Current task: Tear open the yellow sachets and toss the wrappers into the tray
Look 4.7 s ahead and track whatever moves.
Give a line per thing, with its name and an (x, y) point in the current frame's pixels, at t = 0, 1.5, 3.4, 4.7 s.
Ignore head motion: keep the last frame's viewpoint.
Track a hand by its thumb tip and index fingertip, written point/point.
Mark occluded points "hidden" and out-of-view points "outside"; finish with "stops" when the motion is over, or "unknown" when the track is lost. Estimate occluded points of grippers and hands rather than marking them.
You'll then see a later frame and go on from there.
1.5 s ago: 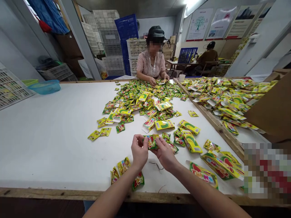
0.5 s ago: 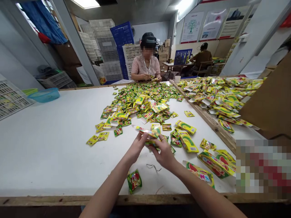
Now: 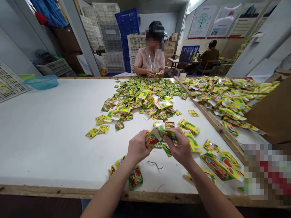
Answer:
bunch of green and yellow sachets: (167, 134) (158, 138) hidden hidden
left hand: (150, 145)/(149, 135) (152, 149)/(152, 137) (125, 126)/(126, 118) (161, 137)/(153, 137)
right hand: (166, 136)/(163, 132) (160, 138)/(160, 139) (219, 99)/(227, 94) unknown

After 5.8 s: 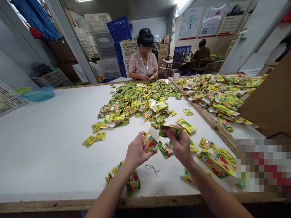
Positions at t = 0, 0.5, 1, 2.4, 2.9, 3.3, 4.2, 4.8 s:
yellow-green candy carton: (117, 117) (117, 117) (117, 117) (117, 117) (117, 117) (117, 117) (110, 122) (149, 145)
bunch of green and yellow sachets: (171, 130) (157, 137) hidden hidden hidden hidden hidden hidden
bunch of green and yellow sachets: hidden hidden hidden (112, 134) (149, 140) (154, 147) (166, 132) (167, 130)
left hand: (154, 148)/(146, 134) (148, 151)/(147, 139) (151, 151)/(146, 138) (121, 134)/(120, 134) (145, 141)/(142, 137) (154, 150)/(150, 140) (114, 129)/(108, 126) (151, 152)/(145, 140)
right hand: (167, 130)/(166, 128) (154, 140)/(155, 135) (153, 141)/(152, 142) (171, 131)/(172, 131) (160, 136)/(158, 129) (151, 148)/(152, 148) (164, 132)/(163, 131) (166, 131)/(167, 127)

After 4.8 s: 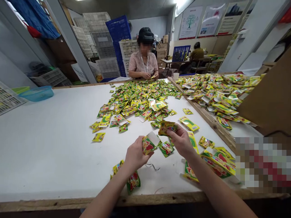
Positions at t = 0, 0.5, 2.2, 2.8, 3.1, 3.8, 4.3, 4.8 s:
yellow-green candy carton: (192, 142) (192, 142) (192, 142) (192, 142) (192, 142) (169, 132) (159, 144) (155, 147)
bunch of green and yellow sachets: (168, 128) (158, 139) hidden hidden hidden hidden hidden hidden
bunch of green and yellow sachets: hidden hidden (174, 129) (167, 129) (158, 139) (205, 122) (175, 135) (158, 140)
left hand: (151, 151)/(146, 139) (146, 149)/(145, 140) (140, 141)/(139, 133) (147, 144)/(147, 138) (154, 130)/(154, 135) (173, 143)/(172, 134) (162, 153)/(156, 141) (153, 150)/(153, 140)
right hand: (166, 130)/(167, 125) (157, 139)/(155, 136) unknown

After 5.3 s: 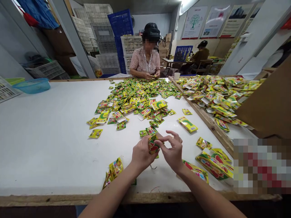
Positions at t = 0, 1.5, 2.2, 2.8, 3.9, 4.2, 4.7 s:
yellow-green candy carton: (212, 165) (212, 165) (212, 165) (212, 165) (212, 151) (173, 146) (164, 148)
bunch of green and yellow sachets: hidden (146, 133) (139, 132) (145, 133) (250, 163) (211, 148) (179, 144)
left hand: (156, 149)/(152, 138) (142, 139)/(143, 130) (136, 133)/(138, 133) (141, 134)/(142, 133) (204, 154)/(207, 151) (183, 160)/(175, 139) (169, 154)/(164, 143)
right hand: (157, 139)/(158, 140) (187, 102)/(183, 103) (146, 121)/(148, 122) (153, 133)/(149, 134) (257, 161)/(248, 157) (216, 148)/(212, 145) (175, 145)/(172, 141)

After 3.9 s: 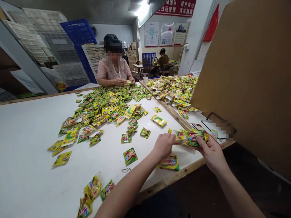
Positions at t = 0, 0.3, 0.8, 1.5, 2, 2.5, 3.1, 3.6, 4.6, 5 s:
yellow-green candy carton: (180, 137) (148, 144) (139, 149) (129, 143) (139, 151) hidden hidden hidden hidden hidden
yellow-green candy carton: (185, 142) (185, 142) (185, 142) (185, 142) (185, 142) (185, 142) (185, 142) (185, 142) (140, 132) (130, 144)
bunch of green and yellow sachets: (196, 138) (170, 135) (147, 140) hidden hidden hidden hidden hidden hidden hidden
bunch of green and yellow sachets: hidden hidden hidden hidden (120, 138) (120, 138) (116, 144) (133, 137) (142, 139) (122, 130)
left hand: (171, 142)/(174, 138) (154, 153)/(146, 137) (143, 153)/(138, 144) (134, 147)/(126, 138) (134, 145)/(134, 145) (125, 143)/(127, 134) (123, 145)/(121, 143) (138, 137)/(134, 137) (139, 135)/(138, 132) (129, 150)/(125, 139)
right hand: (197, 135)/(195, 134) (172, 134)/(171, 133) (143, 143)/(142, 140) (130, 143)/(131, 142) (142, 146)/(148, 133) (173, 92)/(180, 88) (143, 121)/(143, 120) (140, 136)/(137, 138) (148, 145)/(142, 142) (138, 133)/(136, 130)

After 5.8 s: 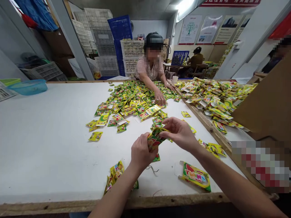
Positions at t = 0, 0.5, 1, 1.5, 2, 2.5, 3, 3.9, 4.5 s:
yellow-green candy carton: (153, 141) (152, 142) (151, 136) (210, 96) hidden hidden hidden hidden hidden
yellow-green candy carton: (191, 128) (191, 128) (191, 128) (191, 128) (191, 128) (191, 128) (191, 128) (173, 127) (155, 143)
bunch of green and yellow sachets: hidden hidden hidden (166, 120) (160, 120) (166, 139) (185, 134) (224, 124) (179, 135)
left hand: (154, 145)/(151, 135) (153, 146)/(150, 137) (148, 133)/(145, 133) (148, 139)/(145, 131) (152, 150)/(152, 141) (159, 142)/(160, 135) (160, 133)/(162, 129) (174, 135)/(170, 127) (161, 149)/(152, 139)
right hand: (158, 134)/(158, 130) (150, 145)/(151, 144) (152, 138)/(151, 139) (205, 104)/(210, 101) (161, 125)/(157, 120) (166, 143)/(163, 137) (174, 134)/(174, 132) (213, 123)/(211, 125) (170, 137)/(167, 133)

